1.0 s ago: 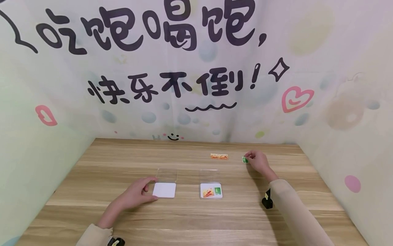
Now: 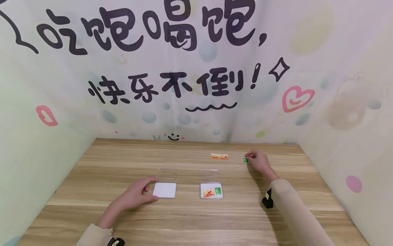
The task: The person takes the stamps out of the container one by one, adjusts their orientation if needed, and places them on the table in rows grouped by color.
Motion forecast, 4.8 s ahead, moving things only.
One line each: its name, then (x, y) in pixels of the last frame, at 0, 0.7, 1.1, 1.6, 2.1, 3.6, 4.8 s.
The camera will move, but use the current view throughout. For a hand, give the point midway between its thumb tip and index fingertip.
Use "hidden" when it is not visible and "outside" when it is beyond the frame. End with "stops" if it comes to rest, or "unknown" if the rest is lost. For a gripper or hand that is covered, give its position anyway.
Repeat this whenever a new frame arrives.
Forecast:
left hand: (159, 190) (160, 189) (162, 189) (168, 189) (174, 188) (182, 188) (189, 191)
right hand: (246, 157) (247, 157) (248, 158) (247, 160) (245, 162) (237, 168) (231, 172)

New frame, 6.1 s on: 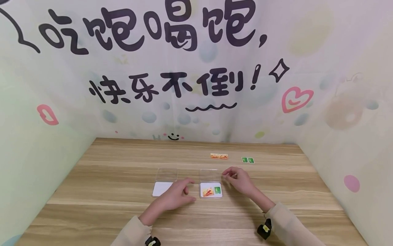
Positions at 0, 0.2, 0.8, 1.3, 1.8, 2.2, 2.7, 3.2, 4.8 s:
right hand: (223, 176) (222, 177) (217, 180) (214, 182) (211, 186) (211, 188) stops

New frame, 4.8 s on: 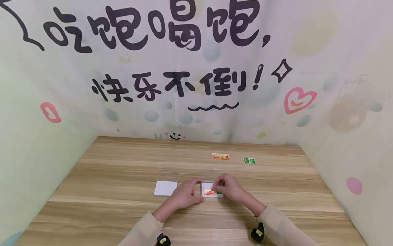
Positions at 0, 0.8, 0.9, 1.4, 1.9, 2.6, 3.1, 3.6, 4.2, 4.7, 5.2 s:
orange and cream postage stamp: (209, 192) (209, 190) (209, 190) (210, 187) (211, 184) (212, 182) (213, 178) (213, 176) (213, 173) stops
right hand: (212, 189) (211, 185) (211, 185) (212, 183) (213, 181) (214, 178) (216, 175) (216, 173) (216, 170) stops

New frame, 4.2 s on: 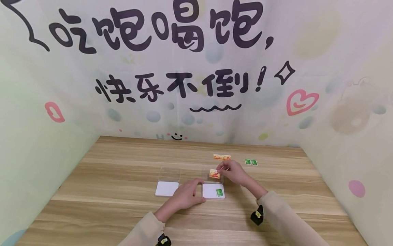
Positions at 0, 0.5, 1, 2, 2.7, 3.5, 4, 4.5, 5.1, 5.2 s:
orange and cream postage stamp: (215, 174) (215, 172) (216, 173) (215, 171) (215, 167) (214, 164) (214, 162) (213, 161) stops
right hand: (217, 171) (218, 169) (217, 169) (217, 168) (216, 165) (217, 161) (216, 160) (216, 159) stops

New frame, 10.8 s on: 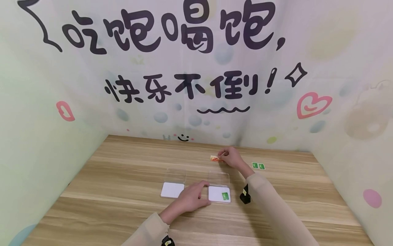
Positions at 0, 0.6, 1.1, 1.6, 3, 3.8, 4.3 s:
right hand: (218, 156) (220, 157) (221, 159) (220, 161) (221, 171) (224, 176) (223, 181)

